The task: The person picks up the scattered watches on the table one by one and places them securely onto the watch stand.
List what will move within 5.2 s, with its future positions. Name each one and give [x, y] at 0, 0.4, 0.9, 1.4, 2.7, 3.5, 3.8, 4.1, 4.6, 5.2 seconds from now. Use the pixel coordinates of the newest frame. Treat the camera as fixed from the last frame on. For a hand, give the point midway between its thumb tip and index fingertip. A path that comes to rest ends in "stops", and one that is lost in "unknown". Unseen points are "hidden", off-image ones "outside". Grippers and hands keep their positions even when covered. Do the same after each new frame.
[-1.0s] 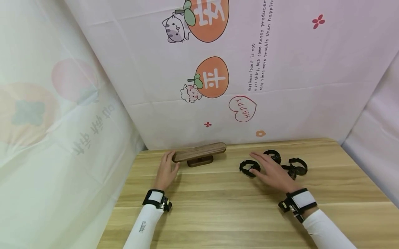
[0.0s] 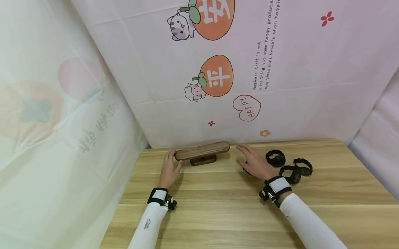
wooden watch stand: [203, 152] [203, 152] [203, 152] [203, 153] [213, 155] [222, 156] [225, 157] [227, 158] [228, 159] [229, 160]
left hand: [182, 155] [182, 155] [182, 155] [183, 156] [193, 156] [201, 156] [204, 157] [205, 157] [207, 159] [208, 160]
right hand: [240, 153] [236, 149] [231, 148] [230, 148] [241, 152] [251, 154] [254, 156] [256, 156] [258, 158] [259, 158]

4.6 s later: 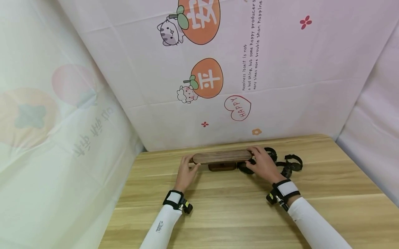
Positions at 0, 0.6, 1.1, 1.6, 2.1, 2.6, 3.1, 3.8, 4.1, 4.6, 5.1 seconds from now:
black digital watch: [246, 167] [246, 167] [246, 167] [249, 168] [251, 171] [253, 173] [254, 175] [253, 175] [254, 175] [254, 175] [256, 173]
right hand: [251, 155] [252, 156] [252, 157] [254, 159] [255, 170] [252, 170] [254, 173] [255, 174] [253, 175] [254, 175] [256, 173]

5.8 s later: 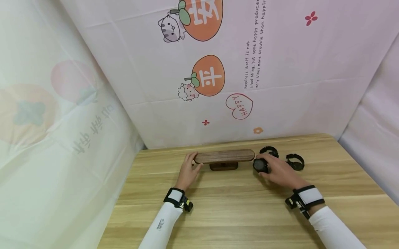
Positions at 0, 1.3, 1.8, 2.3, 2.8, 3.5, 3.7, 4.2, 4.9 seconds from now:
black digital watch: [261, 165] [262, 156] [260, 155] [256, 154] [254, 153] [250, 154] [249, 154] stops
right hand: [261, 165] [263, 156] [261, 154] [257, 154] [255, 153] [252, 154] stops

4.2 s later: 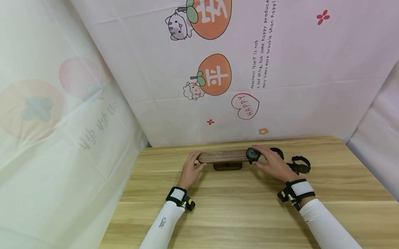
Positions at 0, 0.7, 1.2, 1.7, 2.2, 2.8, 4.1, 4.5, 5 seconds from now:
black digital watch: [252, 154] [251, 154] [251, 154] [248, 154] [248, 154] [248, 154] [243, 154] [240, 154] [238, 155]
right hand: [256, 155] [254, 154] [253, 155] [251, 155] [250, 154] [250, 155] [246, 155] [244, 155] [241, 155]

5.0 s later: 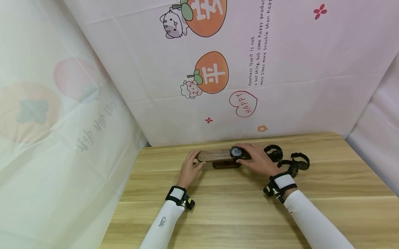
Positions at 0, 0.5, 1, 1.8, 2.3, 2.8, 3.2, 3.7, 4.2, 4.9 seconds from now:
black digital watch: [288, 167] [288, 167] [288, 167] [288, 167] [288, 167] [288, 167] [288, 167] [284, 171] [281, 171] [273, 174]
left hand: [207, 156] [207, 156] [207, 156] [206, 155] [201, 160] [206, 165] [211, 173] [216, 176] [220, 179] [222, 180]
right hand: [240, 153] [236, 153] [235, 154] [236, 154] [245, 156] [267, 160] [286, 165] [290, 169] [287, 172] [279, 173]

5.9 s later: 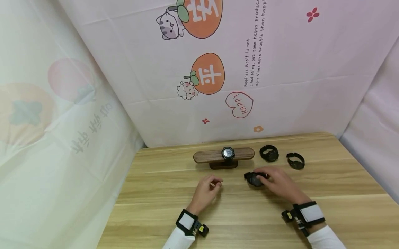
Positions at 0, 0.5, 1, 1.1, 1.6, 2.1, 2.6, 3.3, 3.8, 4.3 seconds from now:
black digital watch: [255, 178] [247, 178] [241, 178] [240, 178] [239, 176] [236, 176] stops
left hand: [226, 183] [233, 183] [240, 185] [240, 184] [239, 181] [238, 179] [237, 177] [239, 179] stops
right hand: [259, 175] [251, 173] [246, 172] [246, 172] [244, 171] [244, 176] [243, 177] [242, 180] stops

